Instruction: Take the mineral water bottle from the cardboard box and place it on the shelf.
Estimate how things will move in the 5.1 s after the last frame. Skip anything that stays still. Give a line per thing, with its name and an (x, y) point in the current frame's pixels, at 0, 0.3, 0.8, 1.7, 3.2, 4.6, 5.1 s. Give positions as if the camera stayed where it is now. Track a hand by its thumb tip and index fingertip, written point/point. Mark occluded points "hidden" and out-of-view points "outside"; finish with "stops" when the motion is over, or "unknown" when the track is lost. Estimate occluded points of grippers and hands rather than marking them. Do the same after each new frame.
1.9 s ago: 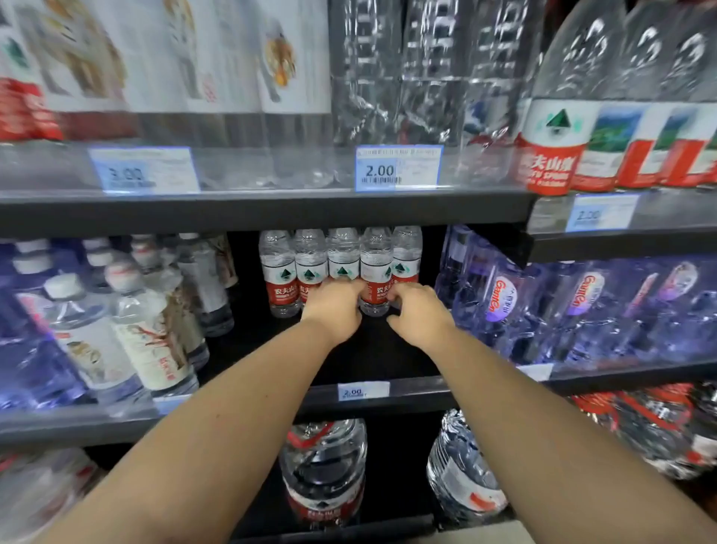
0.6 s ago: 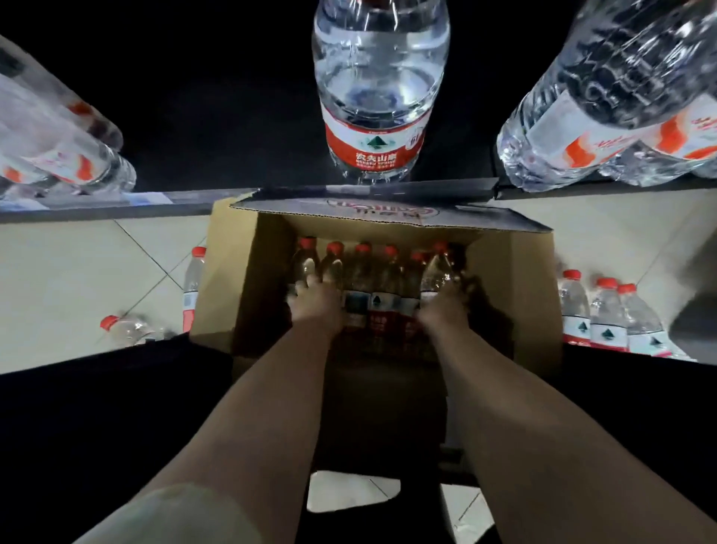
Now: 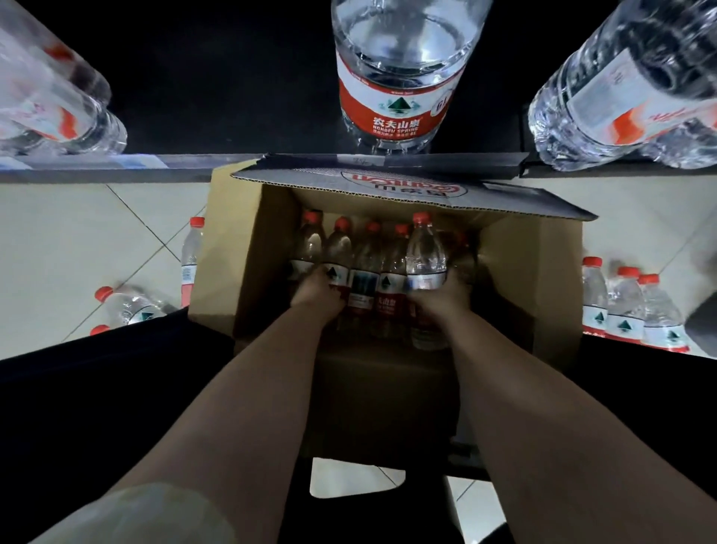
small red-capped water bottle: (336, 269) (334, 270) (334, 275) (332, 272) (290, 144) outside outside
small red-capped water bottle: (426, 278) (395, 276) (392, 280) (394, 282) (557, 198) hidden outside
left hand: (344, 297)/(325, 268) (343, 285)/(317, 264) (332, 312)/(318, 304) (350, 313)/(318, 293) (300, 187)/(328, 221) outside outside
right hand: (407, 292)/(433, 271) (380, 288)/(402, 273) (379, 290)/(392, 285) (384, 290)/(387, 296) (588, 175)/(472, 178) unknown

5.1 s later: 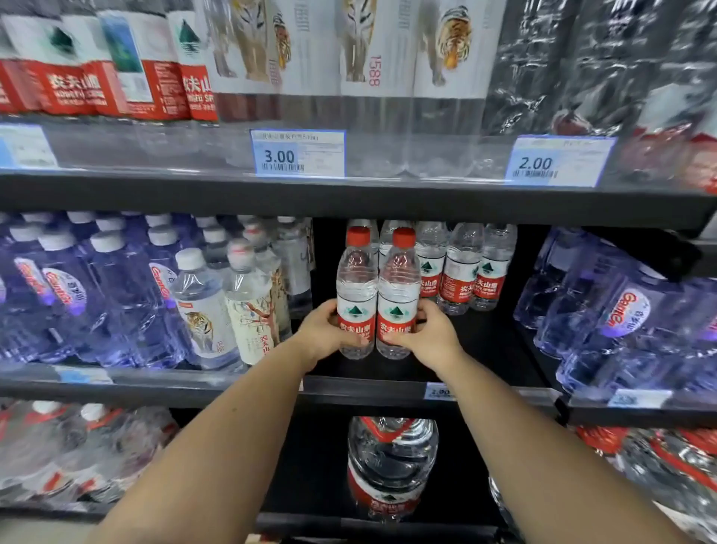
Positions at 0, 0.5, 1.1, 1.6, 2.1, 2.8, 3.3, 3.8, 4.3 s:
small red-capped water bottle: (356, 297) (357, 273) stops
small red-capped water bottle: (398, 296) (393, 273) stops
left hand: (364, 346)/(355, 310) (369, 312)/(341, 287) (370, 323)/(366, 289) outside outside outside outside outside outside
right hand: (383, 337)/(405, 305) (377, 307)/(403, 284) (416, 340)/(421, 300) outside outside outside outside outside outside

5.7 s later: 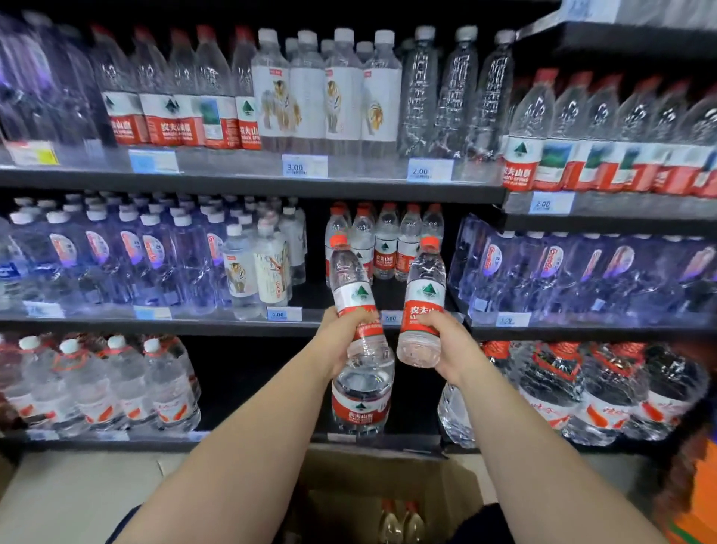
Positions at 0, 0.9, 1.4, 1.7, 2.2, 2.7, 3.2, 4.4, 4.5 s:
small red-capped water bottle: (355, 298) (383, 267) (384, 266) (386, 258) (386, 252) stops
small red-capped water bottle: (423, 303) (417, 270) (413, 270) (412, 261) (412, 257) (412, 248) stops
small red-capped water bottle: (389, 525) (389, 525) (389, 525) (389, 525) (389, 525) (389, 525) (389, 525) outside outside
small red-capped water bottle: (413, 525) (413, 525) (413, 525) (413, 525) (413, 525) (413, 525) (413, 525) outside outside
left hand: (379, 318)/(358, 309) (395, 281)/(376, 261) (391, 298)/(372, 282) (390, 285)/(375, 277) (385, 271)/(378, 276) (376, 276)/(379, 271) (360, 410)/(358, 392) outside outside
right hand: (413, 319)/(414, 310) (404, 292)/(416, 264) (403, 293)/(418, 273) (404, 284)/(418, 266) (406, 276)/(419, 263) (406, 282)/(412, 268) (381, 416)/(381, 393) outside outside

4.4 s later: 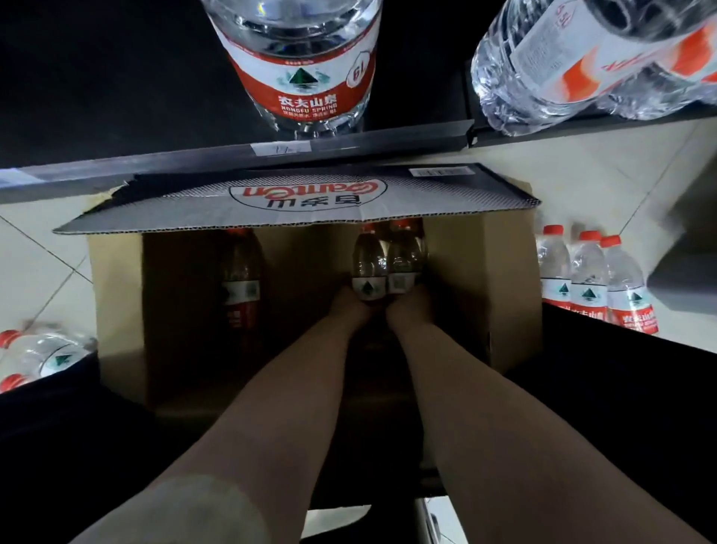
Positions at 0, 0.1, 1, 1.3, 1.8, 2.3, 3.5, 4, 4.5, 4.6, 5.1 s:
small red-capped water bottle: (370, 280) (359, 280) (295, 301) (270, 383) hidden hidden hidden hidden hidden hidden hidden
small red-capped water bottle: (404, 275) (396, 274) (355, 290) (372, 369) hidden hidden hidden hidden hidden hidden hidden
left hand: (394, 297)/(382, 288) (384, 298)/(370, 290) (325, 314)/(315, 308) (315, 337)/(309, 349) unknown
right hand: (393, 293)/(396, 290) (382, 293)/(395, 285) (339, 278)/(346, 292) (360, 309)/(348, 326) unknown

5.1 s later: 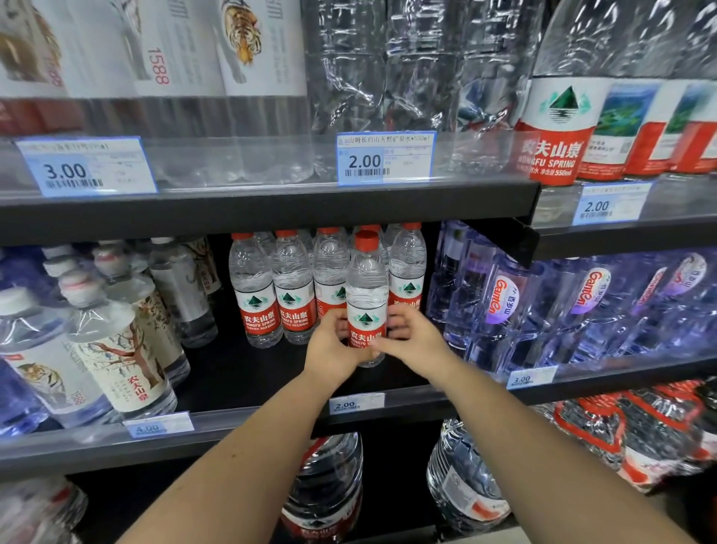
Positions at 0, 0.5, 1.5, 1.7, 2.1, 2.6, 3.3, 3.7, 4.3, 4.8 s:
small red-capped water bottle: (366, 301) (419, 297) (419, 291) stops
left hand: (379, 355)/(355, 316) (413, 347)/(405, 314) outside/(205, 522) outside outside outside outside outside outside outside
right hand: (371, 344)/(382, 315) (411, 332)/(430, 308) outside/(252, 496) outside outside outside outside outside outside outside

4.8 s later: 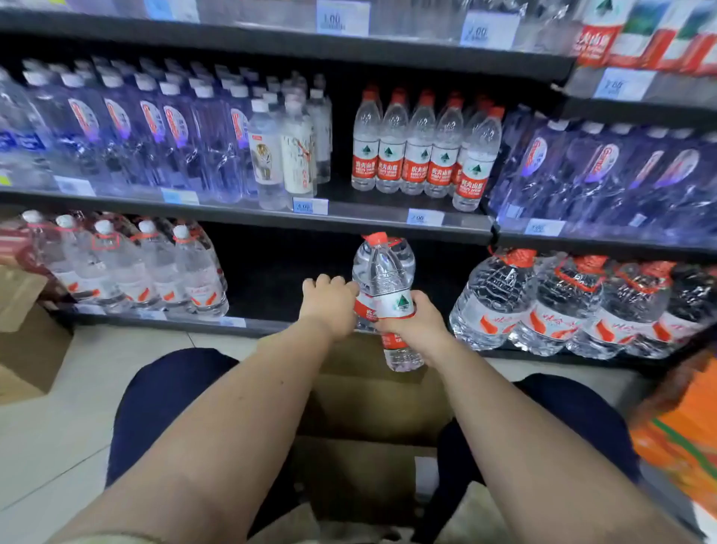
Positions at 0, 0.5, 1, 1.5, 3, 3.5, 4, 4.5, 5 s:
small red-capped water bottle: (393, 303) (458, 159) (450, 143) (448, 158) stops
small red-capped water bottle: hidden hidden hidden hidden (525, 459) (525, 459) (517, 463) (523, 445) (572, 362)
small red-capped water bottle: hidden hidden hidden hidden (546, 471) (546, 471) (546, 472) (545, 470) (599, 394)
left hand: (346, 311)/(352, 292) (396, 183)/(395, 165) (405, 178)/(403, 163) (405, 182)/(405, 172) (545, 348)/(554, 340) (537, 424)/(545, 414) (537, 488)/(511, 474) (537, 468)/(516, 462) (576, 386)/(558, 374)
right hand: (375, 327)/(395, 300) (429, 191)/(455, 172) (427, 169)/(453, 153) (426, 191)/(448, 181) (596, 376)/(601, 359) (560, 455)/(570, 444) (541, 465)/(565, 484) (535, 468)/(553, 481) (586, 403)/(598, 400)

